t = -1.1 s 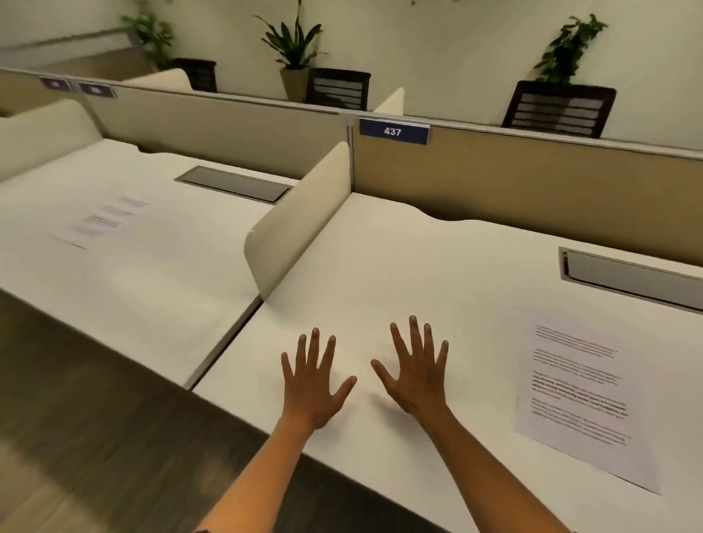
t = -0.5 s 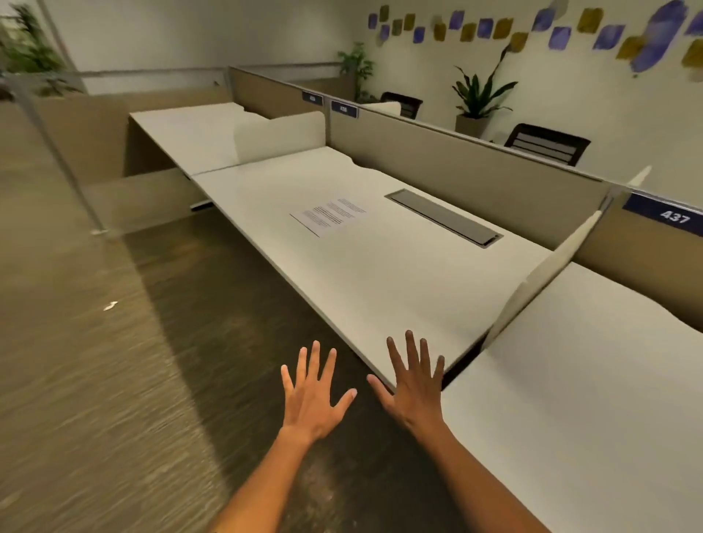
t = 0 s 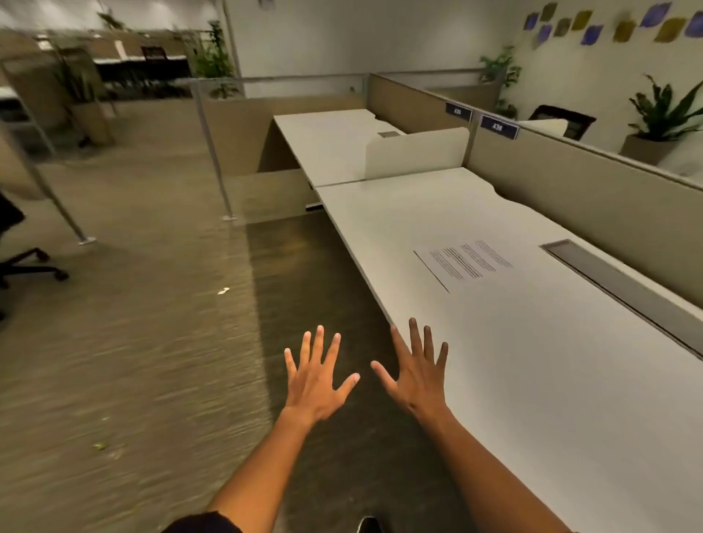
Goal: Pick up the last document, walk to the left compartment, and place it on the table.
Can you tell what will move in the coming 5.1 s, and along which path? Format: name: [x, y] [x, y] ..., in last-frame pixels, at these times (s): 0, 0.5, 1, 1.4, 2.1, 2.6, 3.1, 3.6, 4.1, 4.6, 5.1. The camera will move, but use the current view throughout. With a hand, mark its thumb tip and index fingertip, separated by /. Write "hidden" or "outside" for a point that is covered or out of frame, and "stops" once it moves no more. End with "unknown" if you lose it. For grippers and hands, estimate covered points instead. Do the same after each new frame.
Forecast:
left hand: [357, 374]/[334, 333] [299, 264]/[279, 244] [260, 199]/[248, 185] [255, 177]/[246, 167] [261, 141]/[255, 136] [266, 126]/[263, 121] [285, 116]/[285, 115] [305, 117]/[308, 118] [318, 121]/[323, 118] stops
right hand: [374, 360]/[396, 324] [311, 253]/[323, 231] [270, 188]/[282, 174] [265, 167]/[277, 157] [270, 135]/[280, 128] [272, 121]/[283, 116] [296, 116]/[308, 113] [311, 122]/[324, 122] [320, 120]/[332, 122] [319, 114]/[333, 122] [326, 110]/[336, 114]

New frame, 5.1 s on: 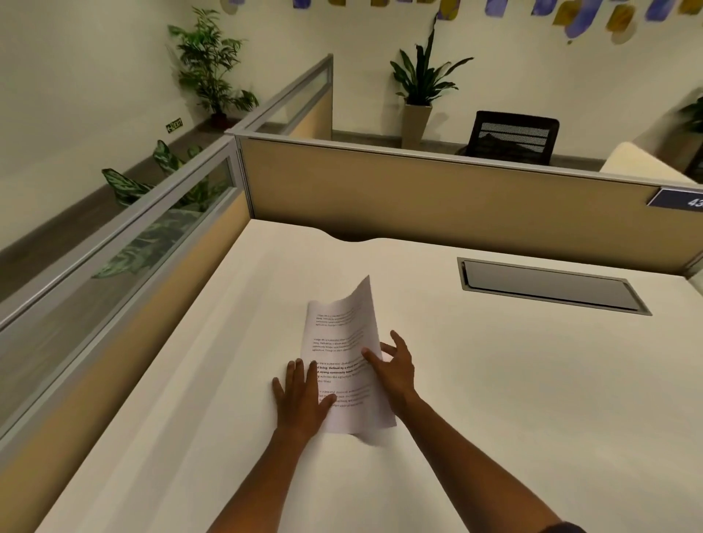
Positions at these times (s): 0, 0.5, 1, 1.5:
printed white paper sheet: [347, 363] [401, 370] [472, 388] [496, 416]
left hand: [333, 390]/[311, 359] [361, 361]/[338, 339] [434, 365]/[429, 366] [460, 399]/[455, 384]
right hand: [364, 350]/[388, 333] [436, 367]/[436, 366] [521, 395]/[520, 392] [552, 423]/[556, 418]

